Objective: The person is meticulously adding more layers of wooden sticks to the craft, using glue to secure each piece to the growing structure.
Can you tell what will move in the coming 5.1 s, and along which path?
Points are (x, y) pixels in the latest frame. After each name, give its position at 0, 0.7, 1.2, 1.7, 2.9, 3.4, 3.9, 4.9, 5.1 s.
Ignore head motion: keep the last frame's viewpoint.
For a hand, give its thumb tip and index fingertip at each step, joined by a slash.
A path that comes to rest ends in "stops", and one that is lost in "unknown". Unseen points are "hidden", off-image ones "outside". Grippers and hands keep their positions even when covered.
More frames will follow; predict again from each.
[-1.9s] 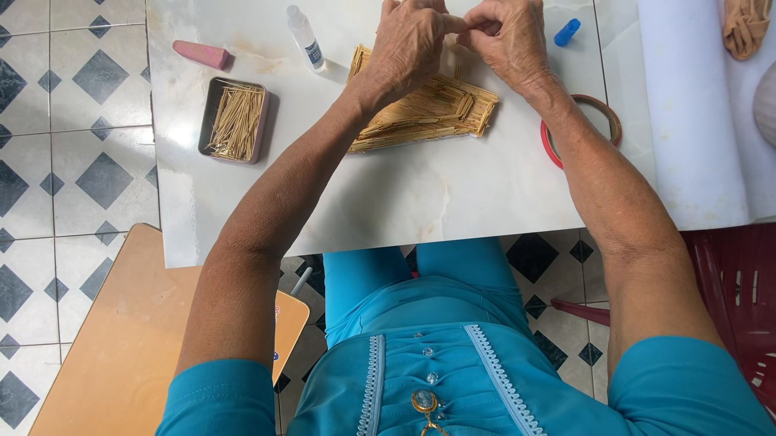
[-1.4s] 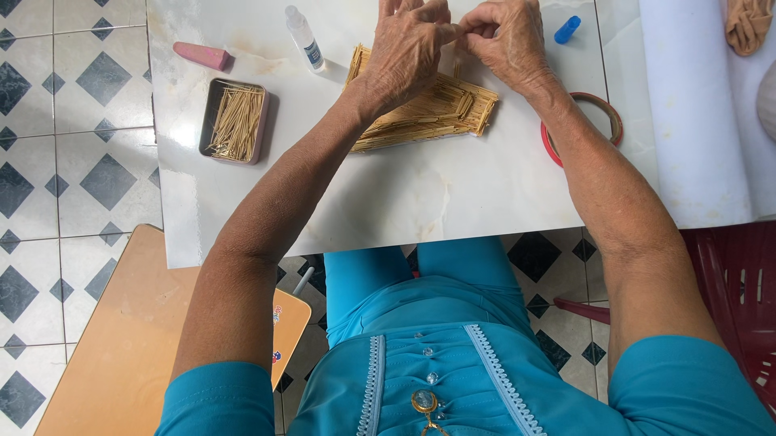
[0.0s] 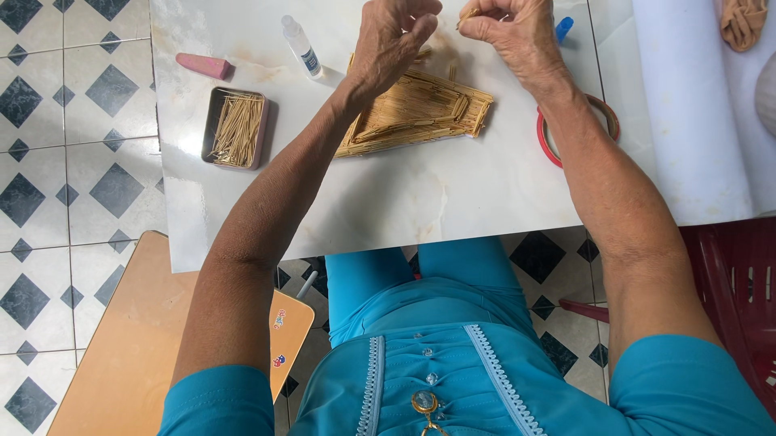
long thin wooden stick strip: (464, 18) (462, 9) (471, 11) hidden hidden hidden hidden (426, 83) (427, 83)
left hand: (426, 21)/(436, 11) (447, 15)/(449, 35) (456, 28)/(460, 41) (456, 8)/(457, 33) (469, 17)/(466, 32) (465, 19)/(449, 29) (466, 20)/(453, 37) (411, 78)/(424, 88) (411, 80)/(426, 86)
right hand: (462, 28)/(469, 29) (456, 21)/(468, 16) (460, 22)/(469, 24) (453, 12)/(466, 25) (468, 12)/(489, 8) (477, 27)/(504, 25) unknown

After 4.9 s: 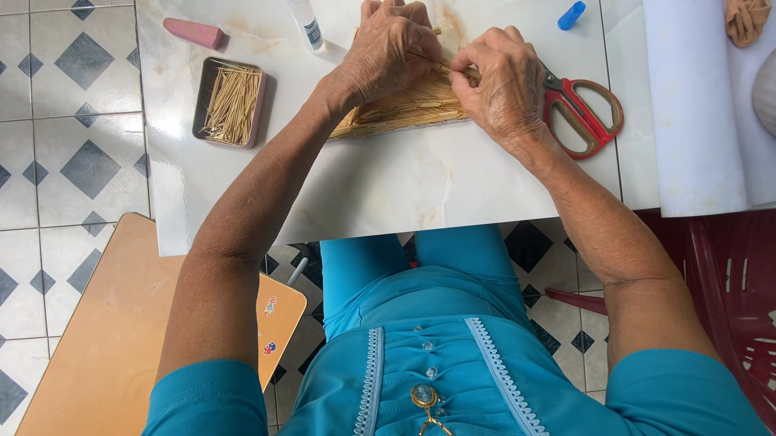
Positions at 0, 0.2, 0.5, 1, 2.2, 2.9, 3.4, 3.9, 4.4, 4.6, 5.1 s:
long thin wooden stick strip: (438, 63) (439, 63) (439, 63) (443, 64) (452, 66) (458, 66) (454, 63) (456, 67) hidden hidden hidden
left hand: (422, 57)/(436, 69) (421, 59)/(438, 67) (426, 61)/(441, 65) (419, 59)/(430, 65) (431, 66)/(445, 70) (425, 67)/(441, 69) (417, 68)/(440, 54) (461, 108)/(450, 98) (464, 114)/(462, 94) (465, 115)/(464, 95) (465, 99)/(455, 95)
right hand: (460, 72)/(458, 73) (458, 70)/(457, 73) (455, 67)/(456, 71) (461, 68)/(456, 67) (490, 68)/(471, 59) (483, 65)/(474, 62) (496, 79)/(482, 72) (490, 76)/(482, 68) (502, 95)/(487, 87) (501, 95)/(483, 84) (501, 95)/(481, 79)

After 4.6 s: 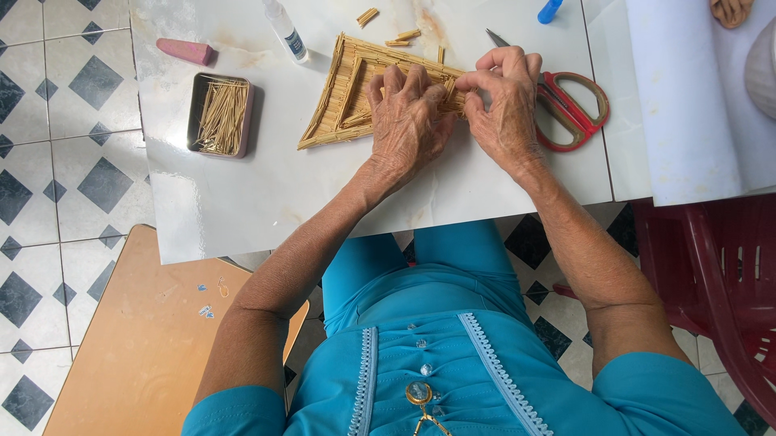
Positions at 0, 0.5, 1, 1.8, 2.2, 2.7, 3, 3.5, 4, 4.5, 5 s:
left hand: (444, 114)/(441, 95) (442, 99)/(433, 96) (440, 89)/(435, 97) (441, 91)/(433, 99) (450, 97)/(435, 97) (410, 106)/(411, 112) (436, 97)/(426, 102) (445, 86)/(428, 96) (443, 85)/(428, 96) (437, 88)/(433, 86) (440, 85)/(441, 75)
right hand: (477, 93)/(458, 84) (476, 93)/(456, 79) (461, 79)/(459, 82) (459, 85)/(451, 77) (454, 83)/(451, 80) (453, 82)/(450, 81) (455, 82)/(451, 80) (457, 84)/(456, 80) (458, 78)/(451, 76) (463, 72)/(449, 70) (452, 76)/(445, 71)

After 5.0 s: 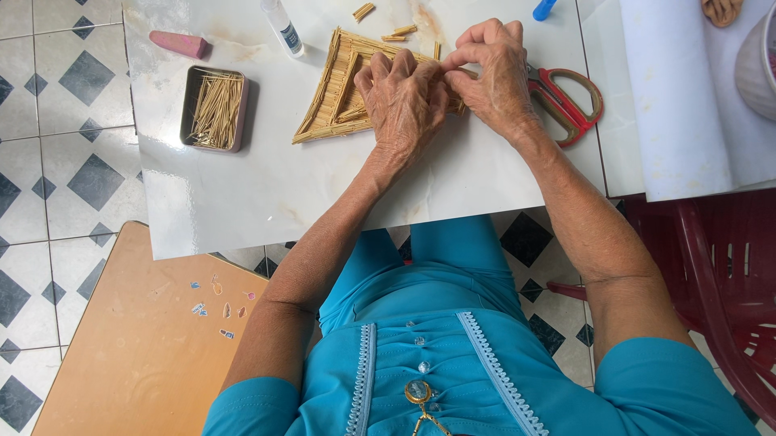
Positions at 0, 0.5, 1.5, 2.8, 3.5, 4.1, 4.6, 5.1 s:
short wooden stick bundle: hidden (439, 87) (437, 91) (435, 66) (444, 36) (462, 23) (458, 38) (454, 38)
left hand: (437, 80)/(438, 70) (364, 86)/(381, 79) (405, 139)/(409, 138) (435, 79)/(434, 87) (445, 47)/(439, 57) (417, 26)/(408, 34) (402, 21)/(407, 23) (408, 27)/(413, 23)
right hand: (449, 71)/(442, 66) (460, 68)/(441, 67) (438, 84)/(456, 89) (442, 70)/(449, 77) (446, 37)/(448, 37) (465, 9)/(465, 14) (459, 37)/(459, 28) (463, 33)/(452, 31)

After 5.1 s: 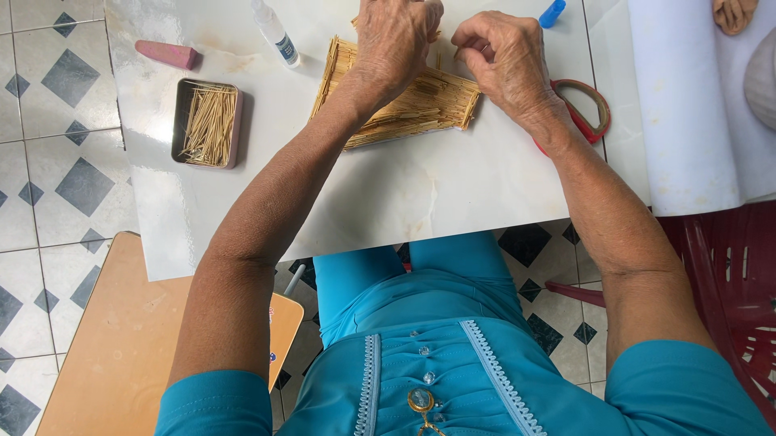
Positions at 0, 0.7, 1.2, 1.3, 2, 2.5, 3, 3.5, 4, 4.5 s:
short wooden stick bundle: (457, 52) (458, 47) (459, 43) (459, 49) (448, 84) (443, 96) (438, 99) (438, 99) (437, 101) (440, 73)
left hand: (408, 37)/(414, 34) (416, 41)/(425, 44) (408, 42)/(420, 40) (406, 43)/(420, 38) (403, 35)/(425, 34) (398, 49)/(428, 48) (407, 72)/(421, 76) (405, 70)/(417, 83) (387, 80)/(412, 83) (431, 76)/(428, 76)
right hand: (467, 47)/(455, 45) (469, 49)/(453, 50) (469, 37)/(461, 31) (468, 40)/(461, 33) (459, 81)/(454, 74) (448, 83)/(442, 81) (441, 84)/(440, 81) (449, 83)/(440, 82) (449, 82)/(441, 83) (442, 58)/(444, 62)

